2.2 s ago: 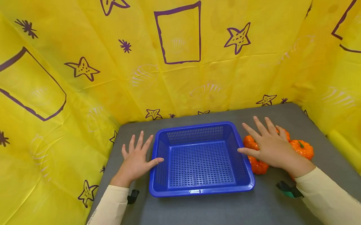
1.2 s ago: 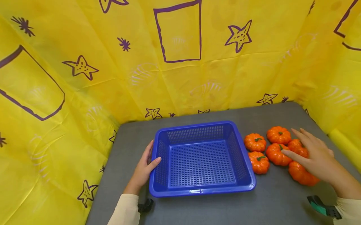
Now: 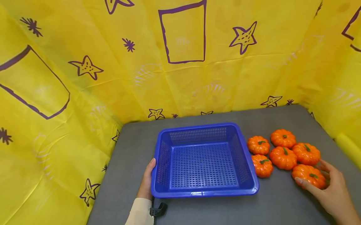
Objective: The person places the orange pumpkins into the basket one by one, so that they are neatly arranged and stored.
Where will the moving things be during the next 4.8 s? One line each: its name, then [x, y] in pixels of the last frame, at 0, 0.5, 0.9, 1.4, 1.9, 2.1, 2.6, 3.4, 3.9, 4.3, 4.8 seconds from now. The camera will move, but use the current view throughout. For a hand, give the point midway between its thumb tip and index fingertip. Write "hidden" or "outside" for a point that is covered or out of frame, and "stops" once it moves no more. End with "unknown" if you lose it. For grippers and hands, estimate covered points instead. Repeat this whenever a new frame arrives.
small orange pumpkin: [309, 177] [310, 177] [311, 176] [308, 170] [299, 163] [291, 160] [272, 154] [244, 148] [230, 140] [220, 137] [214, 136]
right hand: [311, 171] [310, 174] [310, 173] [308, 167] [300, 162] [293, 160] [272, 155] [243, 149] [228, 142] [218, 139] [211, 137]

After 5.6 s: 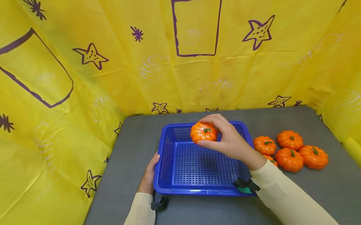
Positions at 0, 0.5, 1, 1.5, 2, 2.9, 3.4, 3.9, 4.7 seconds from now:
small orange pumpkin: [204, 133] [192, 130] [185, 131] [185, 132] [182, 142] [181, 147] stops
right hand: [198, 135] [185, 130] [178, 129] [178, 131] [176, 142] [177, 146] [177, 145] [179, 140] [187, 129]

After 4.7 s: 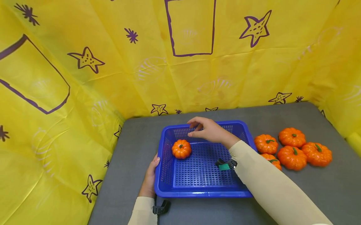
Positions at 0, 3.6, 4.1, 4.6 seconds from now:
right hand: [186, 130] [245, 120] [258, 122] [274, 125]

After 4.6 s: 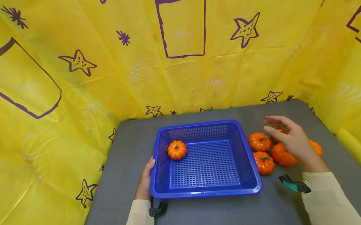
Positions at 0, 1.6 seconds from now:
right hand: [266, 123] [314, 127]

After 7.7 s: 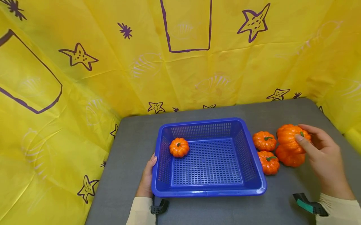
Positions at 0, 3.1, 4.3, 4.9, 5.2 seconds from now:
small orange pumpkin: [293, 139] [206, 152] [186, 157] [182, 170] [181, 173]
right hand: [298, 132] [201, 147] [178, 152] [173, 166] [172, 170]

